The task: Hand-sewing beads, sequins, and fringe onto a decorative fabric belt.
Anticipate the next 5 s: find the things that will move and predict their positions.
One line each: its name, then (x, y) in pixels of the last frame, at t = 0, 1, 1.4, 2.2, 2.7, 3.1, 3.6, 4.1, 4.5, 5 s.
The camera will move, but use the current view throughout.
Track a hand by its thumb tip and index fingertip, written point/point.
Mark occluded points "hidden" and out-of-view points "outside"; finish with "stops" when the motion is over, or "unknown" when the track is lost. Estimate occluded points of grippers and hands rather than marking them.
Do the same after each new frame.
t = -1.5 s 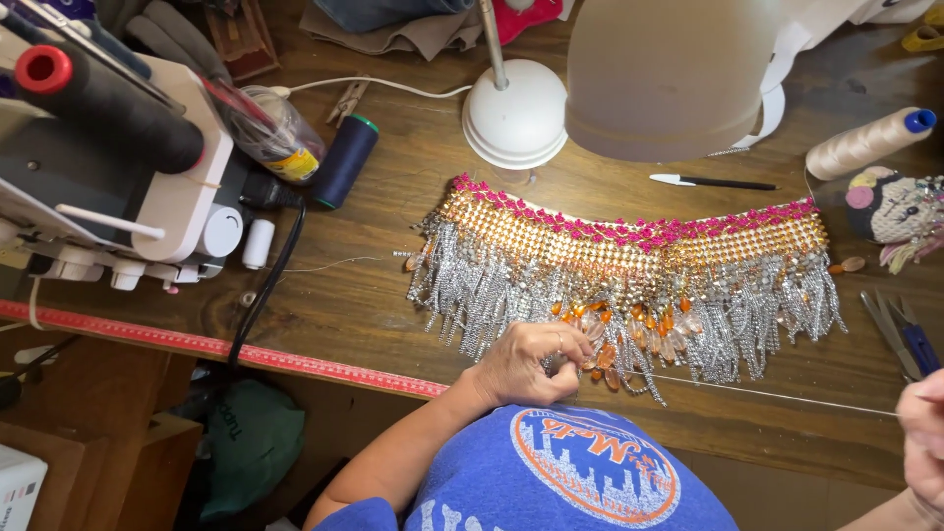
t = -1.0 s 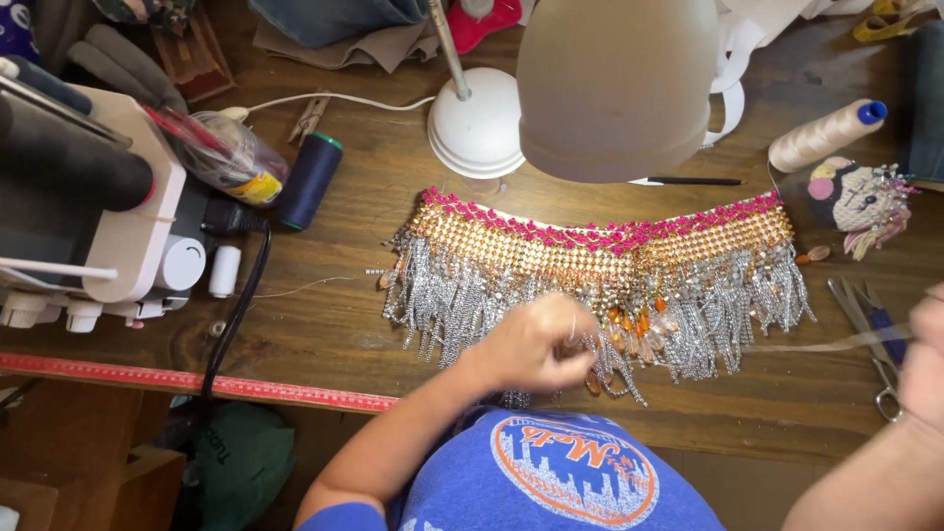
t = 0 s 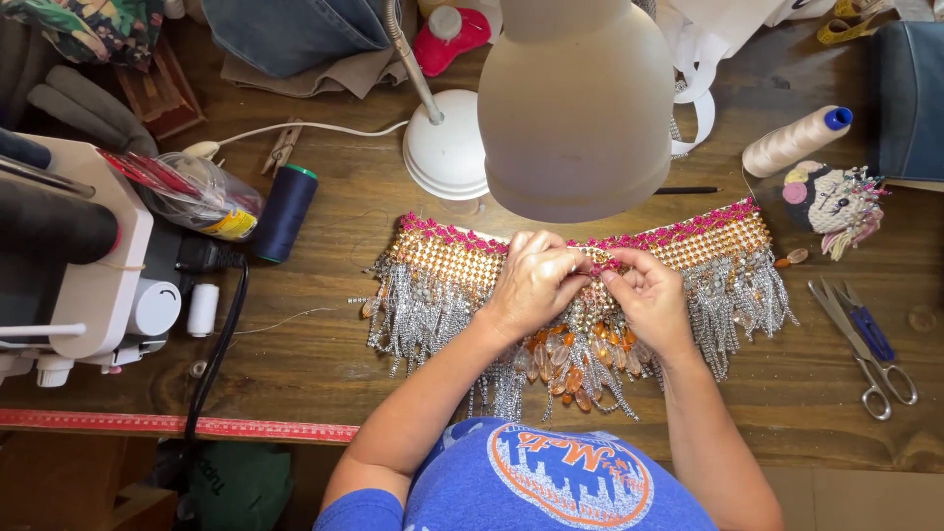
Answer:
needle with white thread: (602, 267) (602, 269) (822, 287) (611, 250) (605, 254) (602, 255) (604, 254) (606, 258) stops
right hand: (608, 278)/(605, 255) (613, 277)/(608, 260) (891, 251)/(885, 226) (623, 246)/(614, 246) (618, 251)/(610, 248) (614, 257)/(608, 254) (617, 251)/(607, 248) (617, 256)/(611, 254) stops

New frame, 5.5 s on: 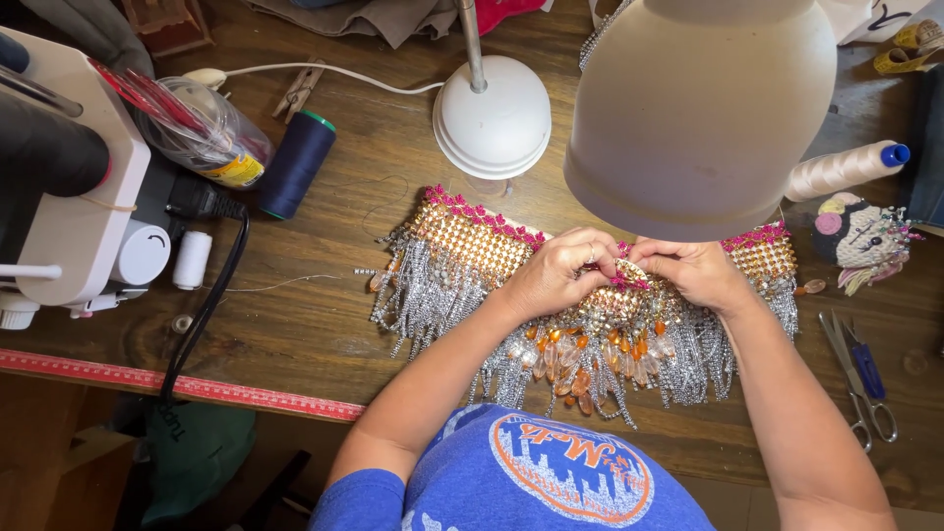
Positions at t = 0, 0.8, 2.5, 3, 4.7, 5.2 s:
beaded fringe belt: (609, 304) (608, 301) (603, 302) (586, 304) (626, 313) (626, 313)
needle with white thread: (627, 263) (621, 259) hidden (707, 305) (897, 314) (902, 330)
left hand: (615, 277)/(611, 276) (614, 273)/(617, 265) (611, 277)/(609, 258) (608, 280)/(605, 249) unknown
right hand: (643, 264)/(635, 263) (633, 265)/(626, 261) outside/(799, 525) (719, 300)/(723, 301) outside outside

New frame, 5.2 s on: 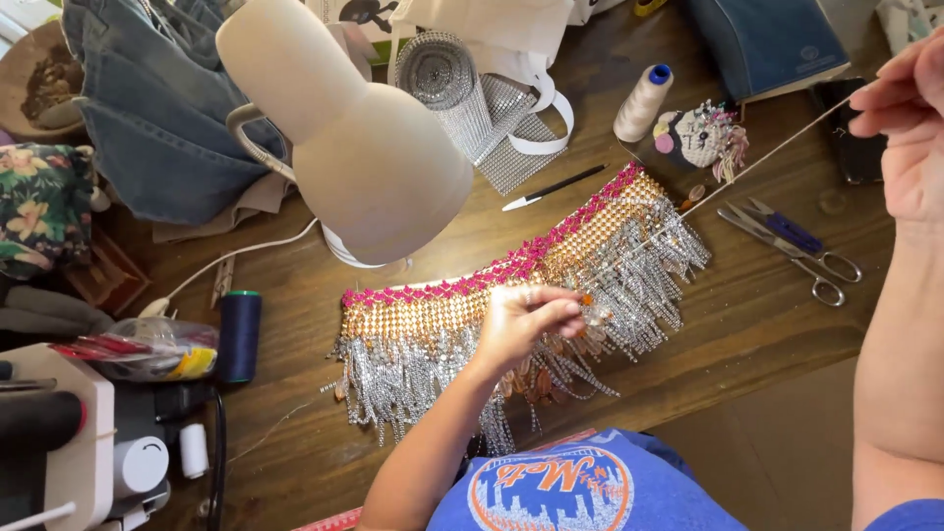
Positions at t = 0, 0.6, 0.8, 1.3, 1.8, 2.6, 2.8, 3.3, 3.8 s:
needle with white thread: (723, 186) (590, 308) (589, 297) (584, 300) (573, 307) (569, 315) (566, 322) (570, 333) (660, 271)
left hand: (577, 306)/(582, 303) (586, 309)/(586, 311) (584, 304)/(585, 301) (577, 319)/(579, 318) (564, 302)/(568, 293) (575, 320)/(561, 321) (577, 325)/(558, 326) (569, 336)/(549, 333) (534, 299)/(516, 308)
right hand: (931, 46)/(904, 61) (594, 310)/(586, 311) (588, 315)/(580, 298) (589, 285)/(585, 296) (572, 315)/(574, 322) (567, 304)/(569, 309) (563, 312)/(565, 318) (565, 329)/(567, 336) (740, 305)/(750, 271)

